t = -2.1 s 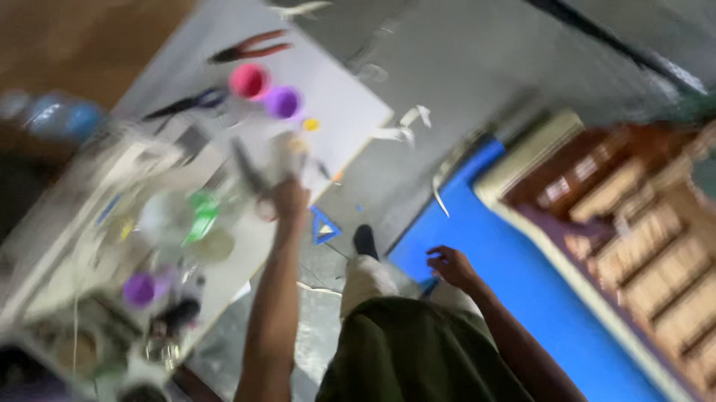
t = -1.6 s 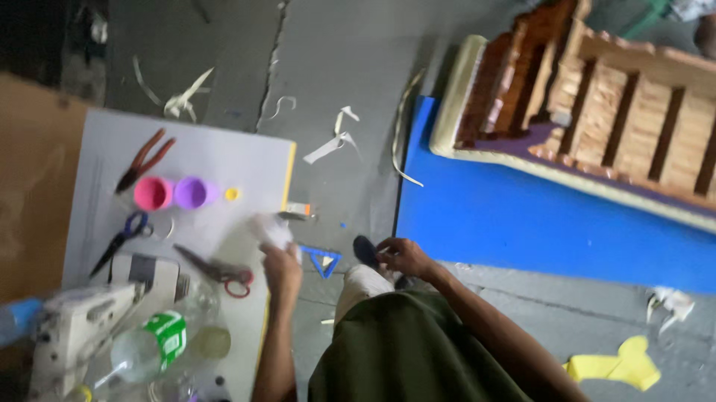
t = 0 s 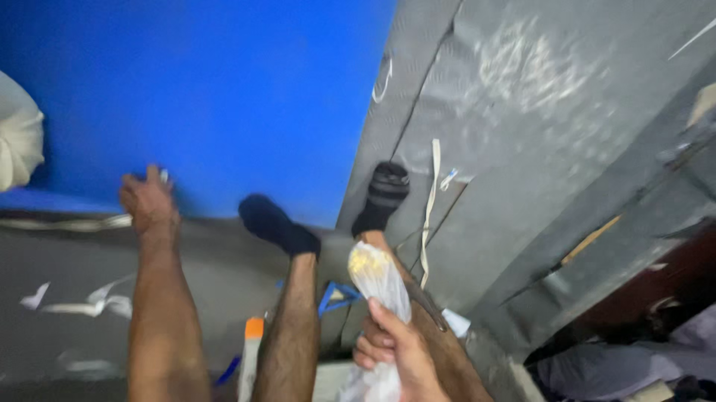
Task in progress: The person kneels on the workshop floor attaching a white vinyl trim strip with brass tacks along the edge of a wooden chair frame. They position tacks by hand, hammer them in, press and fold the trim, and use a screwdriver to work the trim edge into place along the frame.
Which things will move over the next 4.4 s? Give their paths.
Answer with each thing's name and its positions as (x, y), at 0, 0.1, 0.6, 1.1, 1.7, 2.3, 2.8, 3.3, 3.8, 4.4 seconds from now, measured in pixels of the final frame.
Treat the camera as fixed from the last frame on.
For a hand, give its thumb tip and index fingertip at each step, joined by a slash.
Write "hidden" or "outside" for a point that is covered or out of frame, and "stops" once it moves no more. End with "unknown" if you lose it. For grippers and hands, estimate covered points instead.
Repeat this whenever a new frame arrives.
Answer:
clear plastic bag of brass tacks: (378, 296) (387, 292) (491, 266) outside hidden hidden hidden hidden hidden hidden
claw hammer with wooden handle: (423, 307) (429, 309) (482, 317) outside hidden hidden hidden hidden hidden hidden
white vinyl trim strip: (67, 224) (111, 210) (320, 141) hidden hidden hidden hidden hidden hidden hidden
white vinyl trim strip: (430, 212) (430, 212) (396, 193) (303, 48) hidden hidden hidden hidden hidden hidden
left hand: (157, 147)/(162, 152) (227, 146)/(215, 125) (458, 140)/(451, 135) unknown
right hand: (378, 305)/(382, 324) (384, 295)/(391, 329) (466, 252)/(456, 266) outside unknown

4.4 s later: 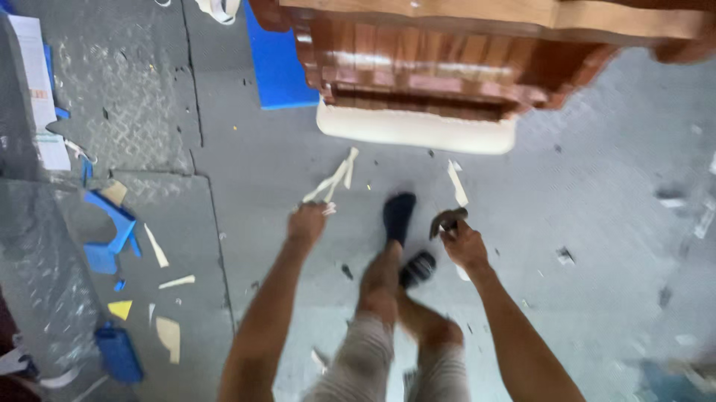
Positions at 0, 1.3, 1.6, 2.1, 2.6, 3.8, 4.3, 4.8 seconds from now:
clear plastic bag of brass tacks: (459, 255) hidden hidden (386, 154) (401, 168) (387, 167) (382, 165) (382, 177)
claw hammer with wooden handle: (452, 229) (417, 163) (402, 161) (404, 155) (423, 158) (460, 182) stops
white vinyl trim strip: (320, 190) (307, 217) stops
left hand: (333, 204)/(325, 205) (325, 93)/(319, 86) (323, 101)/(314, 98) (367, 162)/(362, 155) (384, 159)/(382, 148) (364, 172)/(366, 162) (366, 164)/(373, 165) (346, 168)/(342, 165)
right hand: (438, 229)/(446, 221) (417, 171)/(419, 158) (399, 168)/(402, 159) (403, 162)/(404, 149) (417, 155)/(417, 146) (407, 151)/(395, 149) (402, 147)/(398, 147) (396, 174)/(397, 162)

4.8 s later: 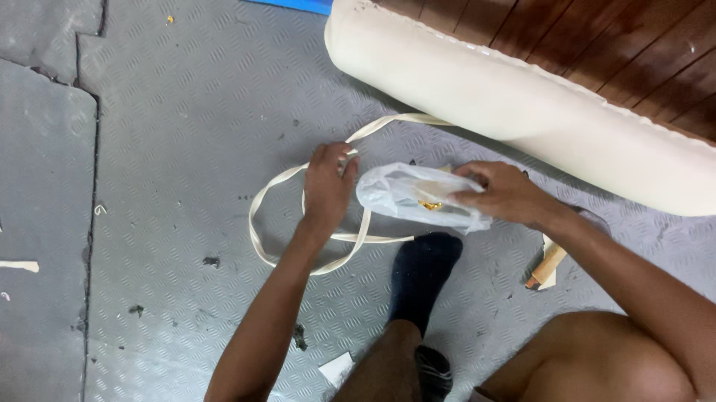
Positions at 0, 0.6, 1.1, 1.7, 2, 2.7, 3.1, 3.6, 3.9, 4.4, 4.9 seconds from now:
clear plastic bag of brass tacks: (421, 198) (436, 189) stops
white vinyl trim strip: (341, 145) (428, 136) (471, 143) (497, 157) (516, 162) (401, 163) (423, 144) (522, 139) (557, 154) (542, 155) (622, 143)
left hand: (357, 163)/(351, 155) (411, 143)/(419, 131) (435, 147)/(438, 142) (470, 154)/(469, 137) (476, 144)/(476, 133) (496, 130)/(498, 114) (434, 208)/(440, 205) (424, 199)/(424, 198) (433, 196)/(429, 193) (410, 197)/(401, 193) (530, 185)/(541, 177)
right hand: (450, 200)/(453, 178) (477, 159)/(486, 116) (520, 164)/(513, 135) (485, 148)/(473, 128) (501, 135)/(508, 127) (508, 133)/(505, 122) (546, 117)/(542, 107) (592, 115)/(590, 104) (658, 137)/(660, 126) (664, 140)/(665, 133) (636, 137)/(638, 119)

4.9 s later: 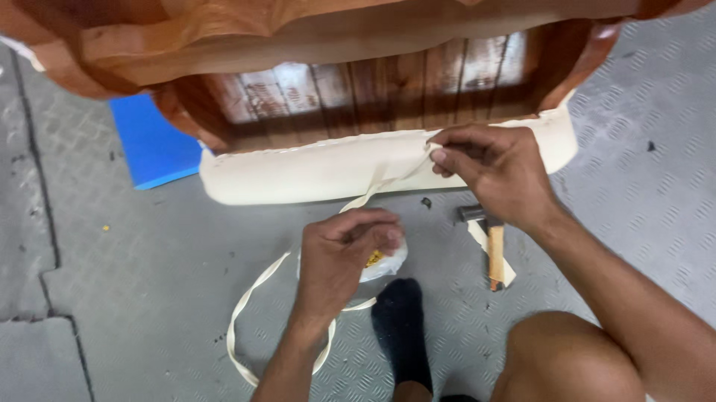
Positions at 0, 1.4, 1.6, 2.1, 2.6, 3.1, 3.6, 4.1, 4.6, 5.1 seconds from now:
white vinyl trim strip: (367, 197) (331, 232) (326, 233) (315, 235) (312, 235) (300, 246) (301, 253) (304, 251) (298, 256) (291, 260)
brass tack: hidden (394, 249) (396, 251) (396, 254) (406, 255) (396, 270) (399, 293) (403, 284) (404, 293) (404, 292)
left hand: (388, 227)/(395, 217) (386, 251)/(382, 247) (385, 251)/(382, 249) (386, 253)/(387, 253) (397, 261)/(389, 254) (385, 269)/(379, 265) (390, 293)/(382, 282) (398, 281)/(384, 272) (386, 296)/(382, 280) (383, 287)/(382, 272)
right hand: (438, 156)/(434, 143) (415, 237)/(410, 220) (418, 236)/(416, 219) (413, 244)/(412, 224) (425, 239)/(420, 223) (410, 259)/(406, 242) (412, 278)/(408, 256) (414, 270)/(413, 253) (413, 306)/(413, 263) (408, 284)/(410, 252)

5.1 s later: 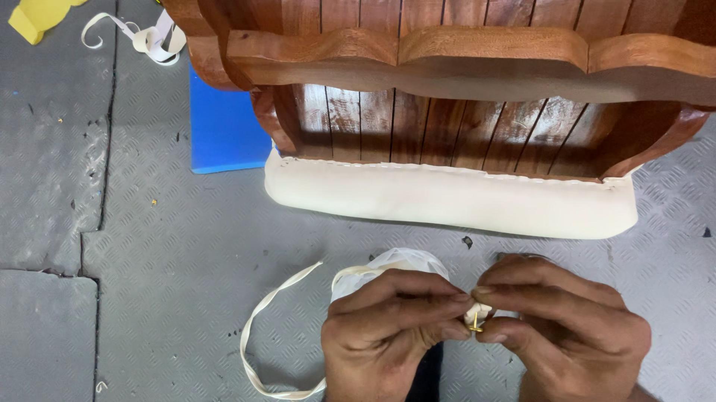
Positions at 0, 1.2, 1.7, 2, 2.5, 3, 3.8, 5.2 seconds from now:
white vinyl trim strip: (364, 270) (372, 272) (365, 273) (366, 273) (373, 268) (503, 227) (598, 186) (449, 234)
brass tack: (475, 326) (479, 337) (484, 335) (484, 325) (516, 260) (539, 213) hidden (610, 181)
left hand: (456, 317)/(460, 301) (466, 351)/(458, 320) (458, 350)/(464, 323) (474, 338)/(470, 319) (480, 316)/(467, 293) (525, 214)/(529, 203) (625, 174)/(629, 170) (617, 182)/(624, 172)
right hand: (477, 319)/(485, 288) (492, 317)/(488, 307) (497, 322)/(496, 317) (486, 321)/(492, 312) (489, 296)/(493, 291) (575, 256)/(571, 233) (615, 187)/(615, 181) (617, 181)/(611, 188)

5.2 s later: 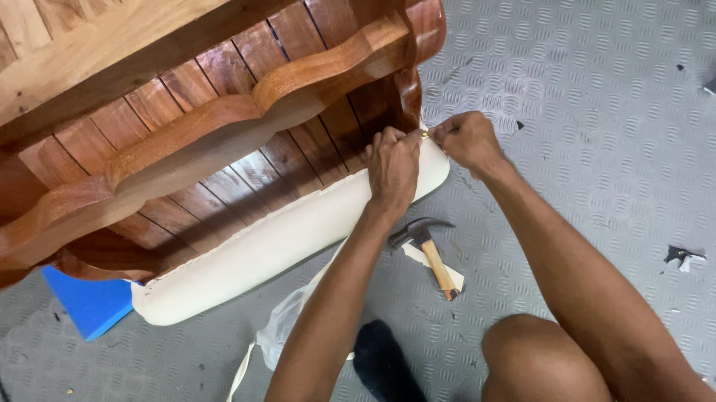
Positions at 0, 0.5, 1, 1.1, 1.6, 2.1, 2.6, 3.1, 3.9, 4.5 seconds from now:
claw hammer with wooden handle: (431, 252) (431, 252) (431, 252) (431, 252) (433, 249) (495, 160) (468, 130) stops
white vinyl trim strip: (339, 250) (415, 140) (329, 266) (333, 260) (335, 263) (339, 263) stops
right hand: (432, 130)/(436, 136) (423, 128)/(426, 130) (436, 126)/(437, 130) (454, 138)/(453, 144) (423, 253)/(439, 231) (493, 170)/(497, 158) (466, 135)/(468, 117) (467, 138)/(468, 124) (464, 141)/(468, 130) (466, 139)/(469, 119)

